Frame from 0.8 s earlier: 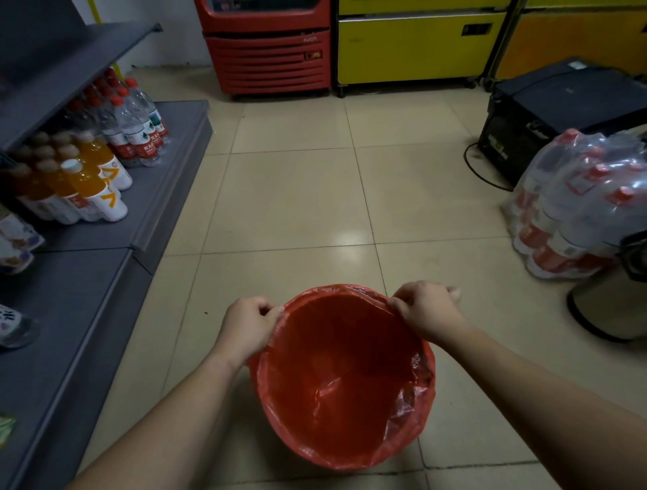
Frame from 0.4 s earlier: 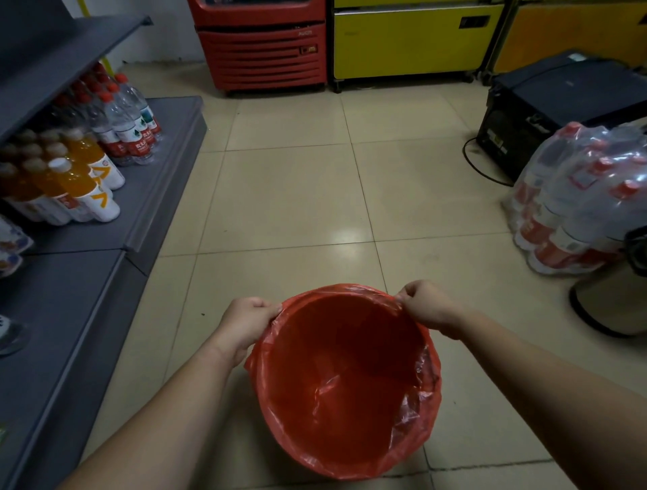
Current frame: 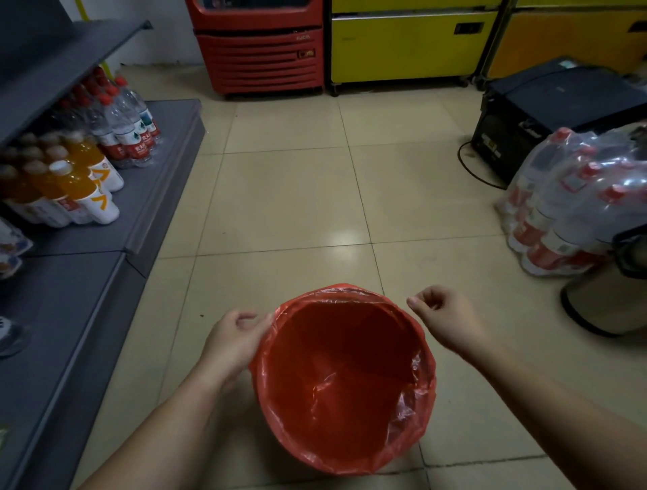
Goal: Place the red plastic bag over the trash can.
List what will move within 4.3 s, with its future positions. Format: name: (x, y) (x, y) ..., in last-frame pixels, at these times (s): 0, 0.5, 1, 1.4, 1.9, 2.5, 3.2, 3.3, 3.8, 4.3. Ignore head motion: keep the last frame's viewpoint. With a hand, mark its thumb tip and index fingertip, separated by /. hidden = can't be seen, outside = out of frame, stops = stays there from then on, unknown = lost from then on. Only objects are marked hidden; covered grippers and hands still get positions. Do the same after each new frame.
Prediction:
red plastic bag: (344, 378) (337, 369) (332, 345) (333, 346) stops
left hand: (273, 313)/(261, 317) (273, 398)/(267, 421) (253, 373)/(257, 394) (259, 375)/(265, 396) (280, 396)/(281, 419) (280, 394)/(288, 403) (240, 367)/(242, 382) (242, 328)/(244, 330) (279, 274)/(276, 300) (276, 277)/(278, 294)
right hand: (407, 298)/(415, 311) (419, 369)/(430, 397) (419, 355)/(414, 369) (416, 362)/(413, 385) (390, 386)/(388, 422) (392, 400)/(388, 424) (420, 373)/(422, 369) (427, 312)/(426, 318) (365, 273)/(374, 281) (375, 266)/(377, 278)

